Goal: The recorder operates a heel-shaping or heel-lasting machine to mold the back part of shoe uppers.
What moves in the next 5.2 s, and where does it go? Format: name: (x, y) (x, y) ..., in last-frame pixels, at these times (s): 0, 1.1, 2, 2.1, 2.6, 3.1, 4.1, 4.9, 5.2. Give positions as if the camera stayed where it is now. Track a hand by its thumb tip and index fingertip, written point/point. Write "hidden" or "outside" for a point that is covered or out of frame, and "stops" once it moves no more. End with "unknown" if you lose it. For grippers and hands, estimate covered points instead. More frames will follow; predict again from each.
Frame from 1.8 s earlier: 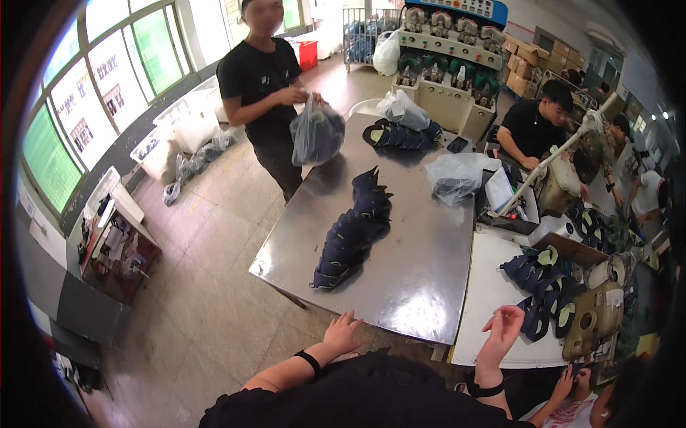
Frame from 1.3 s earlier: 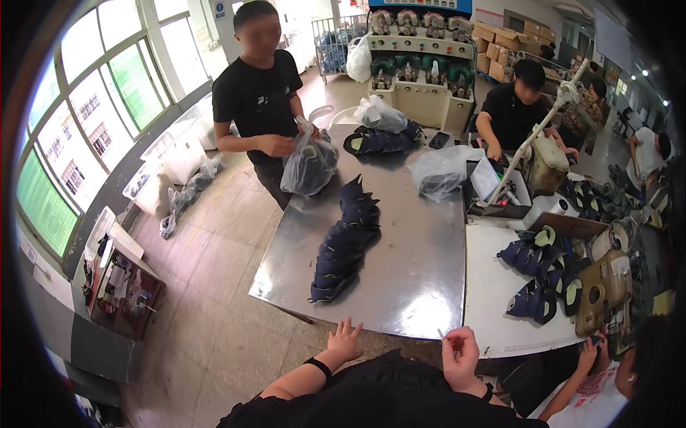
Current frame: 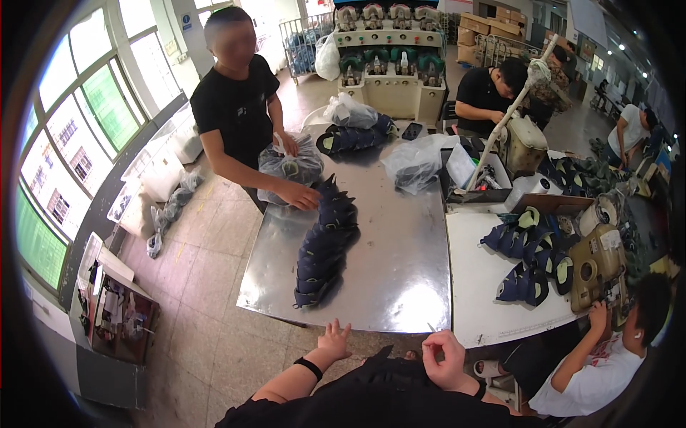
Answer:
translucent plastic bag of shoe uppers: (289, 169) (289, 169) (289, 169) (289, 169) (289, 169) (289, 169) (267, 205) (268, 201) (271, 197)
right hand: (425, 345)/(428, 342) (427, 346)/(430, 343) (471, 335)/(482, 325) (499, 324)/(521, 307) (574, 252)/(582, 242) (352, 177)/(350, 176) (252, 157)/(253, 160) (268, 193)/(257, 178) (286, 149)/(285, 148)

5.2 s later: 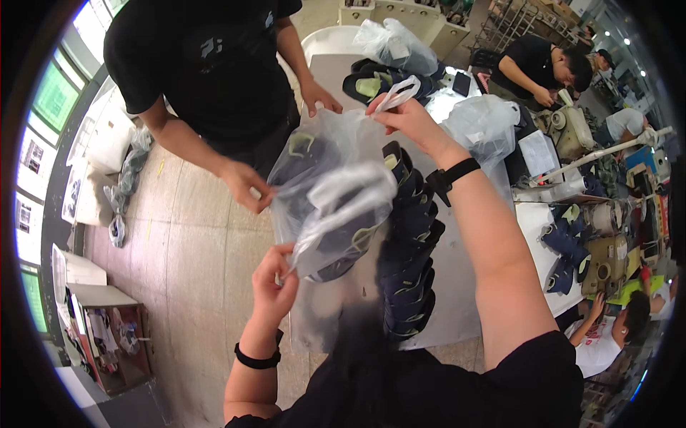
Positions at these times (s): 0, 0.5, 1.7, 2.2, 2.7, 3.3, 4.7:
translucent plastic bag of shoe uppers: (330, 203) (605, 371) hidden hidden hidden hidden hidden

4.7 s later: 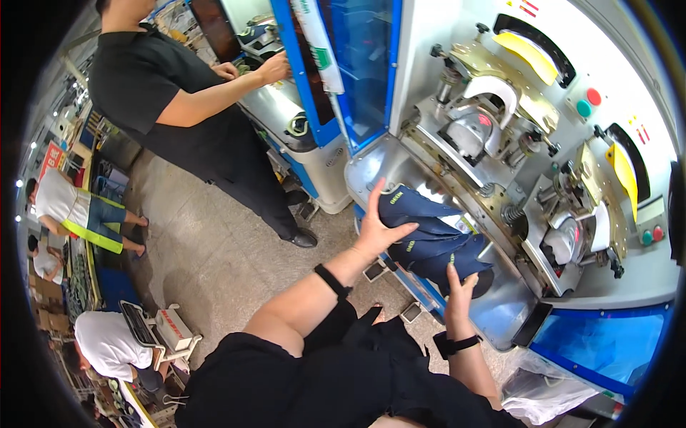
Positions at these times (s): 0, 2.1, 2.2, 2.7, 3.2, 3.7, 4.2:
nested stack of navy shoe uppers: (431, 238) (257, 92) (270, 95) (279, 90) stops
left hand: (413, 228)/(380, 180) (232, 84)/(233, 85) (252, 81)/(249, 83) (267, 87)/(262, 91) (291, 111)/(290, 122) (286, 114)/(284, 116) (292, 114)/(290, 117)
right hand: (450, 266)/(467, 260) (254, 107)/(270, 98) (270, 109)/(288, 101) (288, 117)/(304, 100) (288, 111)/(302, 97) (286, 123)/(303, 96) (288, 119)/(295, 112)

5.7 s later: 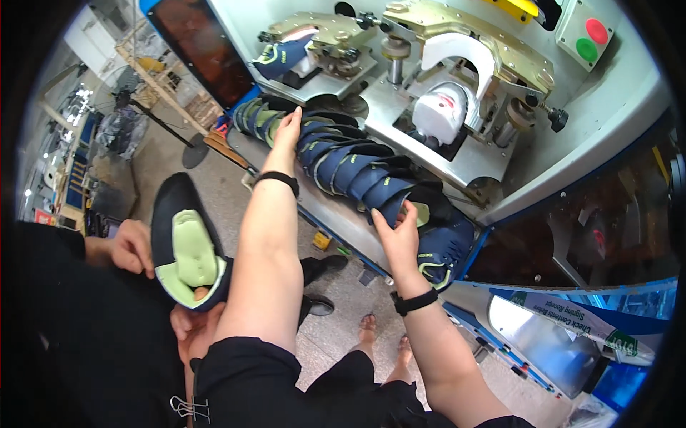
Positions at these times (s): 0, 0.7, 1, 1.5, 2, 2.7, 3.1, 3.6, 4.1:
nested stack of navy shoe uppers: (359, 171) (291, 264) outside outside hidden hidden hidden hidden hidden
left hand: (302, 110)/(291, 115) (246, 248)/(243, 247) (284, 366)/(292, 345) outside outside unknown
right hand: (374, 212)/(403, 203) (334, 245)/(361, 213) (367, 390)/(385, 364) outside outside unknown

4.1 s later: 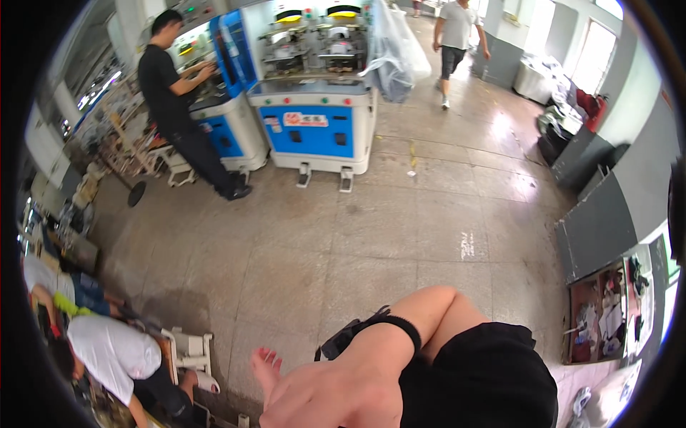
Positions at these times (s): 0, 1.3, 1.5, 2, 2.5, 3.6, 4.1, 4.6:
translucent plastic bag of shoe uppers: (388, 59) (395, 70) (395, 64) (383, 62) (391, 74) (352, 31) stops
navy shoe upper with lime lining: hidden hidden hidden (387, 50) (389, 55) (312, 34) (341, 10) (344, 10)
navy shoe upper with lime lining: hidden hidden hidden hidden hidden (297, 58) (265, 75) (272, 56)
left hand: (253, 351)/(262, 350) (378, 55)/(383, 51) (386, 59)/(386, 59) (369, 76)/(370, 74) (383, 64)/(381, 63) (285, 56)/(300, 57) (257, 72)/(267, 74) (265, 55)/(274, 56)
right hand: outside (394, 59)/(397, 55) (406, 79)/(409, 67) (379, 46)/(396, 49) (388, 53)/(398, 53) (321, 41)/(322, 35) (343, 10)/(346, 8) (362, 23)/(363, 20)

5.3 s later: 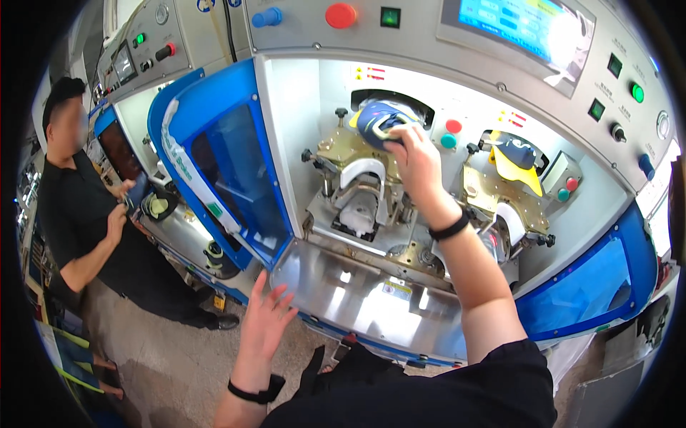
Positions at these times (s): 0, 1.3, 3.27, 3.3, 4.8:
translucent plastic bag of shoe uppers: (573, 358) (573, 358) (548, 332) (547, 335) (527, 370)
navy shoe upper with lime lining: (383, 123) (395, 108) stops
left hand: (254, 293)/(264, 275) (398, 322)/(405, 325) (507, 381)/(518, 371) (505, 381)/(518, 370) (360, 295)/(345, 284)
right hand: (391, 148)/(395, 138) (580, 349)/(579, 344) (536, 313)/(546, 302) (537, 314)/(547, 302) (422, 321)/(442, 307)

